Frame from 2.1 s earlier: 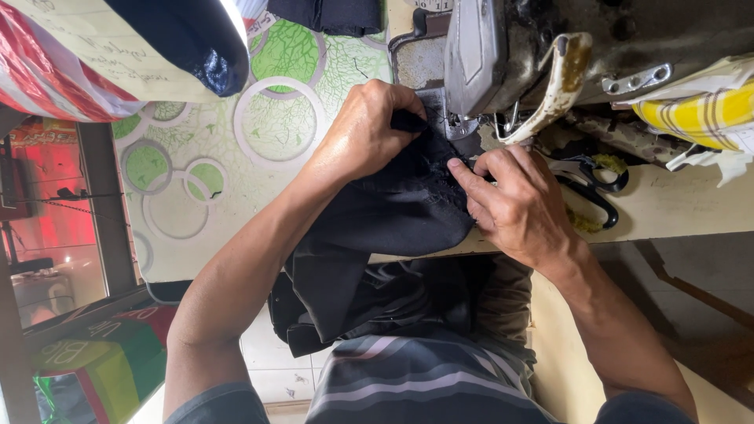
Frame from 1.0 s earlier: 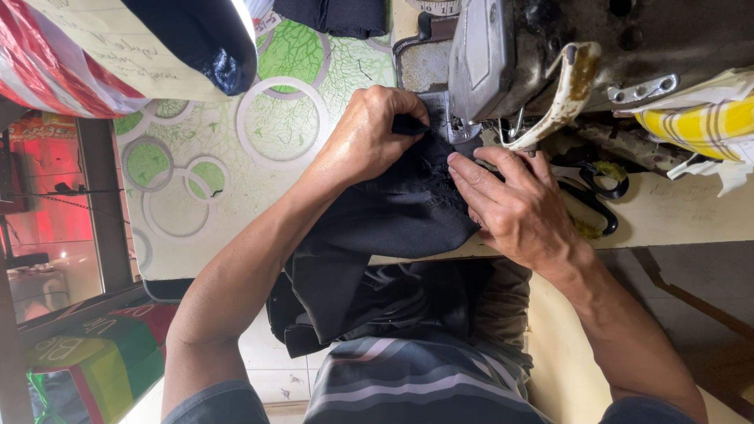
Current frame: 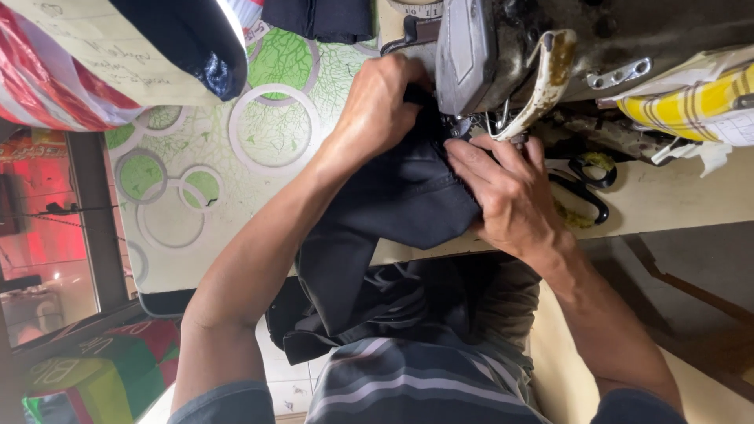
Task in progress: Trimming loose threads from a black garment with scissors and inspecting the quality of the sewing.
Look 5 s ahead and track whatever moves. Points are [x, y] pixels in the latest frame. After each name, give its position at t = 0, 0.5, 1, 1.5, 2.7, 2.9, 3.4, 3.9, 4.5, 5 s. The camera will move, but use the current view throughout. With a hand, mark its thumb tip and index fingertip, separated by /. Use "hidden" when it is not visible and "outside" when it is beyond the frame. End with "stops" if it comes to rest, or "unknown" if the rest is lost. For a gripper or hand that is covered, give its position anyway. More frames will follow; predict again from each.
black garment: [371, 224] [369, 214] [370, 214] [359, 246] [353, 233] [352, 225] [346, 226] [343, 228] stops
left hand: [405, 107]/[426, 89] [400, 95]/[434, 75] [407, 92]/[441, 62] [426, 170]/[436, 156] [406, 170]/[435, 147] [402, 161]/[434, 138] [400, 159]/[432, 136] [398, 157]/[434, 134] [397, 156]/[428, 136] [403, 147]/[428, 124]
right hand: [445, 196]/[449, 156] [425, 194]/[468, 191] [430, 192]/[464, 184] [464, 186]/[446, 150] [461, 159]/[449, 155] [466, 153]/[446, 145] [470, 158]/[440, 135] [464, 157]/[443, 138] [463, 157]/[442, 146] [476, 153]/[446, 140]

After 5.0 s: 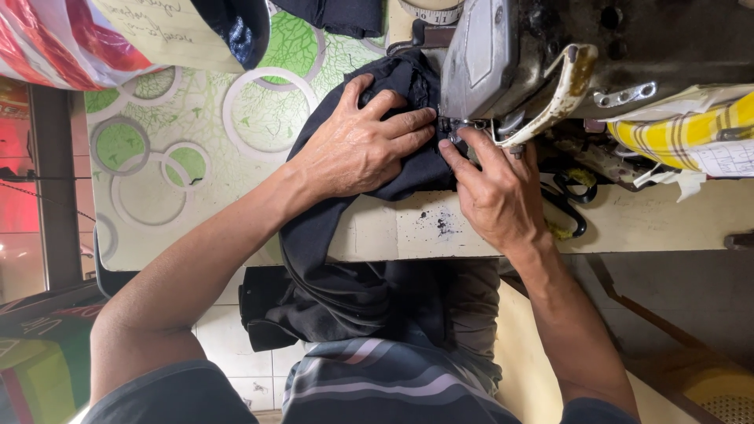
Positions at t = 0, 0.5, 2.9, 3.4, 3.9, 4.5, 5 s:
black garment: [330, 221] [330, 225] [300, 243] [281, 263] [279, 264] stops
scissors with yellow-wrapped black handles: [558, 197] [558, 197] [558, 197] [526, 212] [492, 227] [418, 221] [386, 199]
left hand: [401, 145]/[428, 125] [395, 142]/[422, 120] [321, 146]/[306, 133] [308, 197]/[305, 186] [308, 197]/[308, 173] [302, 201]/[306, 175] [301, 202]/[304, 178]
right hand: [471, 158]/[444, 142] [464, 184]/[445, 167] [688, 239]/[673, 227] [488, 164]/[513, 140] [441, 198]/[451, 206] [384, 189]/[390, 193] [348, 155]/[372, 161]

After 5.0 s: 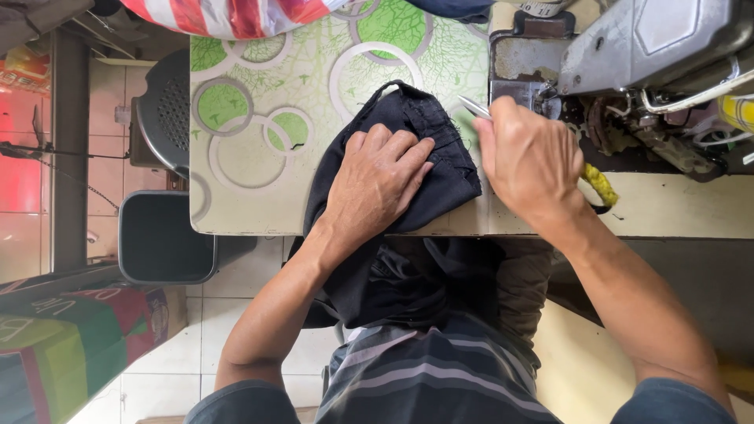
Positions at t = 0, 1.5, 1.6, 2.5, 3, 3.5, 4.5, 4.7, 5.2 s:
black garment: [391, 226] [392, 230] [392, 229] [385, 231] [385, 233] [397, 230] [401, 234] [403, 269] [367, 296]
scissors with yellow-wrapped black handles: [544, 157] [576, 176] stops
left hand: [429, 165]/[430, 144] [426, 169]/[407, 181] [425, 169]/[408, 176] [416, 176]/[431, 145] [416, 171]/[437, 134] [409, 178]/[407, 186] [362, 198]/[389, 190] [333, 255]/[368, 254] unknown
right hand: [474, 125]/[490, 133] [433, 148]/[446, 136] [427, 151]/[438, 142] [487, 120]/[491, 121] [462, 135]/[467, 127] [466, 129]/[471, 131] [500, 127]/[462, 110] [453, 148]/[402, 71] [398, 267]/[380, 250]

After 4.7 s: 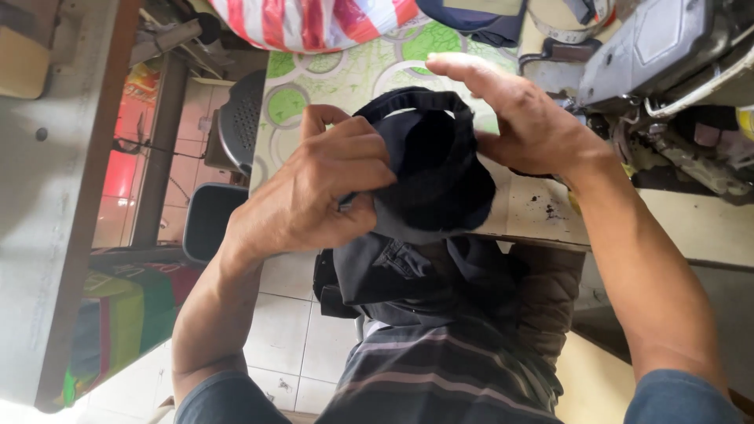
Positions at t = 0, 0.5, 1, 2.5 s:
black garment: [410, 212] [381, 243] [442, 286] [474, 270]
left hand: [356, 194]/[383, 195] [192, 276]/[237, 245] [451, 204]/[463, 191] [470, 274]/[488, 276]
right hand: [471, 138]/[430, 68] [418, 252]/[404, 236] [533, 378]/[530, 367] [509, 297]/[524, 281]

